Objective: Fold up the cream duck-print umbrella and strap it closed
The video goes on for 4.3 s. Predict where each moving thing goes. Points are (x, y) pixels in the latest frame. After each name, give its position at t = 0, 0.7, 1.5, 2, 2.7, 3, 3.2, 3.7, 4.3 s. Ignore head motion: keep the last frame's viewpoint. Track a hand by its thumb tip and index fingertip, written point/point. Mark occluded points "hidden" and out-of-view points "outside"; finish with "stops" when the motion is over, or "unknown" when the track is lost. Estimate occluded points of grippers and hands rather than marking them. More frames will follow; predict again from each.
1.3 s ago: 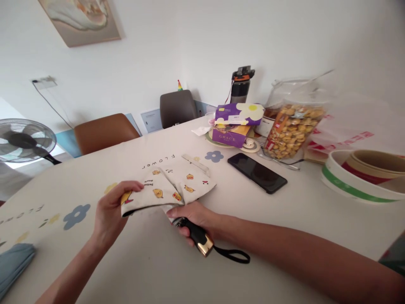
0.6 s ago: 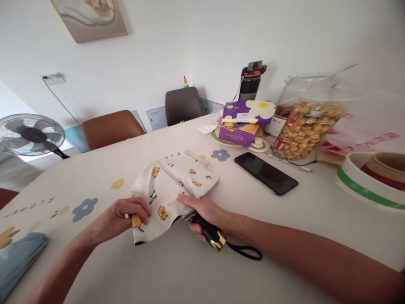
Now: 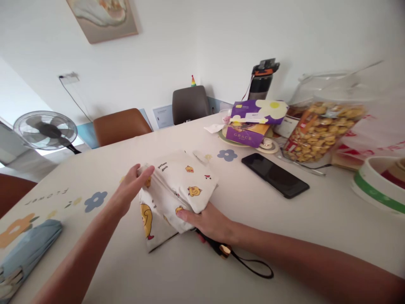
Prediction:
cream duck-print umbrella: (176, 196) (173, 200) (182, 181) (174, 187) (175, 197) (179, 195) (180, 196) (181, 197) (174, 199)
left hand: (153, 168)/(142, 163) (151, 168)/(149, 164) (162, 172)/(163, 172) (156, 170)/(170, 166) (148, 167)/(157, 167) (150, 168)/(143, 162) (173, 171)/(175, 165) (188, 173)/(194, 169) (116, 203)/(119, 195)

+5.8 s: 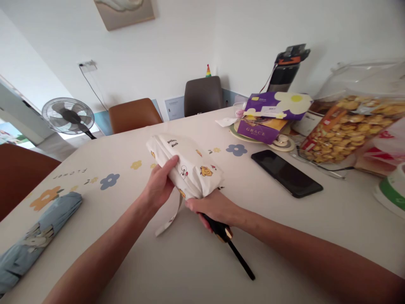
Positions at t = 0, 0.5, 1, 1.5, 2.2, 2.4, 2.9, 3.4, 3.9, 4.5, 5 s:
cream duck-print umbrella: (186, 176) (183, 176) (183, 182) (187, 187) (187, 184) (184, 181) (178, 187) (178, 189) (177, 195) (182, 181) (178, 186)
left hand: (175, 155)/(181, 153) (174, 155)/(180, 154) (161, 157)/(156, 152) (202, 164)/(208, 159) (196, 146)/(200, 145) (165, 147)/(168, 144) (135, 211)/(135, 214) (136, 224)/(138, 231) (145, 176)/(146, 171) (174, 170)/(178, 171) (163, 166)/(171, 164)
right hand: (190, 204)/(199, 209) (183, 200)/(186, 206) (180, 203)/(186, 210) (180, 205)/(184, 210) (179, 205)/(183, 210) (179, 205)/(184, 209) (185, 187)/(189, 209) (185, 205)/(195, 209) (184, 218)/(191, 218) (186, 211)/(194, 212) (178, 212)/(181, 223)

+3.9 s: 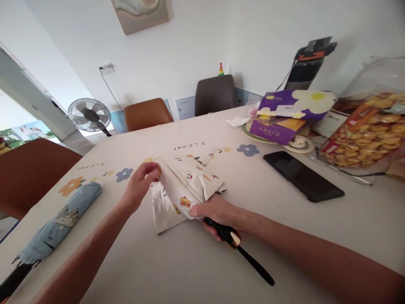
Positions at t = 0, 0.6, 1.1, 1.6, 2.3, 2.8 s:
cream duck-print umbrella: (187, 191) (192, 178) (187, 182) (194, 179) (182, 175) (179, 197)
left hand: (157, 171)/(158, 166) (185, 166)/(188, 168) (174, 162)/(182, 162) (191, 174)/(194, 174) (177, 170)/(184, 168) (192, 189)/(207, 198)
right hand: (193, 212)/(200, 213) (195, 206)/(202, 208) (187, 206)/(190, 217) (188, 205)/(192, 212) (193, 199)/(189, 190) (183, 180)/(169, 182)

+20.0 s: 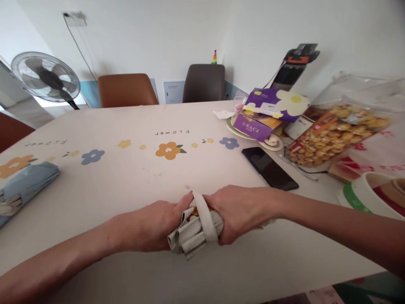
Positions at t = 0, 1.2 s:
cream duck-print umbrella: (202, 223) (197, 209)
left hand: (182, 243)/(203, 208) (176, 188)/(181, 185)
right hand: (222, 241)/(199, 218) (206, 217)/(204, 205)

